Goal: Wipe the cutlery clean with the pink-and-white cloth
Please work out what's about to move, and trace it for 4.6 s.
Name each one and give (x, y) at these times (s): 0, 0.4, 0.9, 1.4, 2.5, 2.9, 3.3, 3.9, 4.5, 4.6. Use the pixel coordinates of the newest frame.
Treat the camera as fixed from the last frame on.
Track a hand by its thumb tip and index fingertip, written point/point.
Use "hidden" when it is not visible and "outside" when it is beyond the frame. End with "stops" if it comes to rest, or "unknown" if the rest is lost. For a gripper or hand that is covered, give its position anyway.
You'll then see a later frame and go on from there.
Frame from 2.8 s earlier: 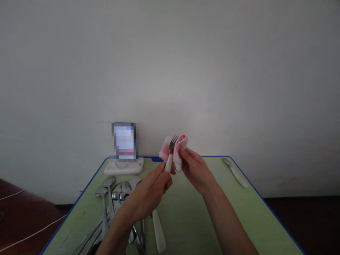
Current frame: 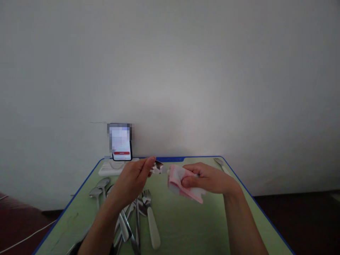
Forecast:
pink-and-white cloth: (184, 183) (183, 187) (184, 200) (193, 193) (191, 194) (191, 194) (171, 189) (169, 173) (172, 175) (179, 160)
white-handled fork: (168, 171) (163, 173) (187, 183) (216, 175) (221, 170) stops
white-handled fork: (152, 220) (152, 220) (152, 220) (152, 220) (152, 220) (152, 220) (152, 220) (153, 202) (153, 182) (154, 173)
left hand: (156, 158)/(151, 176) (146, 159)/(145, 168) (172, 168)/(171, 177) (196, 200)/(194, 183) (198, 214)/(199, 192) (199, 213)/(198, 190) (149, 187)/(154, 179) unknown
right hand: (184, 182)/(184, 186) (179, 184)/(179, 187) (199, 200)/(188, 181) (222, 185)/(216, 175) (225, 175)/(219, 167) (226, 176)/(223, 166) (172, 202)/(168, 184) (169, 178)/(169, 166) (179, 171)/(178, 169) (185, 161)/(187, 160)

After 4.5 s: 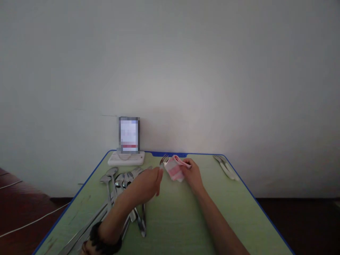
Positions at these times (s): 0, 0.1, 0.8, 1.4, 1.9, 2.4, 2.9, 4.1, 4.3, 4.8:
pink-and-white cloth: (176, 168) (183, 154) (187, 143) (178, 146) (182, 137) (177, 146) (176, 142) (184, 176) (180, 160) (182, 152)
white-handled fork: (160, 170) (162, 160) (166, 149) (169, 155) (166, 149) (167, 151) (165, 151) (172, 166) (167, 160) (170, 157)
left hand: (162, 170)/(161, 182) (162, 159)/(164, 171) (166, 153)/(169, 161) (170, 158)/(170, 167) (166, 152)/(164, 164) (167, 154)/(165, 165) (165, 155)/(164, 162) (171, 160)/(164, 168) (171, 159)/(168, 162) (172, 157)/(170, 158)
right hand: (182, 164)/(182, 162) (189, 153)/(191, 153) (201, 134)/(191, 134) (176, 143)/(173, 143) (193, 133)/(181, 131) (184, 137)/(176, 133) (181, 138)/(174, 132) (177, 168)/(177, 171) (177, 152)/(173, 153) (180, 152)/(178, 151)

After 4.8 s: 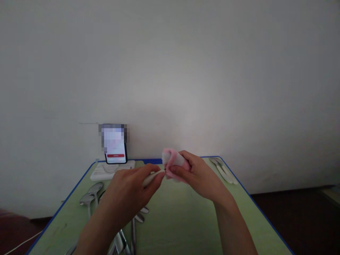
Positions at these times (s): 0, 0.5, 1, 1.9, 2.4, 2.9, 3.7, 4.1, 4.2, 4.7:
pink-and-white cloth: (174, 164) (176, 149) (181, 154) (175, 155) (170, 156) (181, 155) (182, 158) (184, 156) (180, 155) (178, 151)
white-handled fork: (158, 174) (166, 173) (164, 164) (167, 175) (167, 171) stops
left hand: (162, 173)/(161, 173) (167, 175)/(163, 190) (162, 170)/(161, 184) (173, 180)/(170, 194) (170, 181)/(169, 192) (164, 183)/(152, 206) (166, 178)/(151, 199) (167, 180)/(154, 204) (171, 179)/(157, 201) (171, 179)/(154, 196)
right hand: (172, 165)/(169, 163) (175, 149)/(172, 150) (190, 137)/(175, 139) (178, 145)/(172, 145) (174, 145)/(164, 149) (181, 148)/(173, 151) (176, 155)/(174, 148) (186, 143)/(175, 157) (186, 143)/(172, 153) (182, 145)/(172, 151)

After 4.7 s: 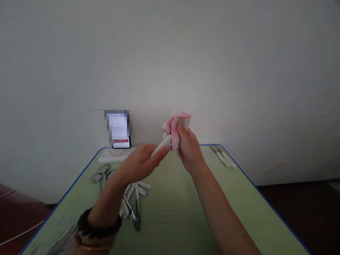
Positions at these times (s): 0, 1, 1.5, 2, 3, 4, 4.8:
pink-and-white cloth: (176, 127) (175, 157) (176, 155) (177, 153) (173, 153) (172, 153) (175, 153)
white-handled fork: (165, 142) (168, 167) (168, 167) (167, 161) (168, 161) (166, 162) (169, 163)
left hand: (169, 147)/(155, 163) (170, 170)/(168, 180) (172, 172)/(168, 181) (169, 166)/(163, 178) (166, 165)/(165, 160) (168, 166)/(168, 160) (171, 169)/(171, 159)
right hand: (180, 120)/(171, 127) (175, 151)/(176, 162) unknown

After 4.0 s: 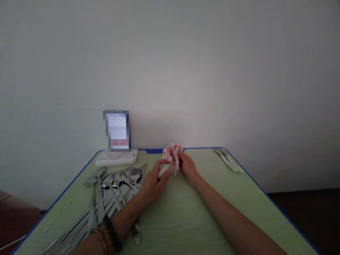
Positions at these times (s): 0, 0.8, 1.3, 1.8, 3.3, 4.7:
left hand: (168, 171)/(169, 164) (171, 174)/(172, 163) (171, 173)/(172, 161) (169, 171)/(169, 160) (169, 178)/(171, 160) (168, 171)/(169, 163)

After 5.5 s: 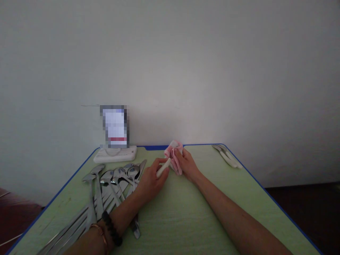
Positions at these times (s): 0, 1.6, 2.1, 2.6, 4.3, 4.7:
white-handled fork: (166, 164) (168, 159) (168, 159) (169, 157) (170, 165) (170, 165)
left hand: (168, 169)/(168, 162) (168, 166)/(169, 172) (168, 167)/(168, 174) (167, 166)/(168, 173) (170, 171)/(170, 178) (170, 171)/(169, 179)

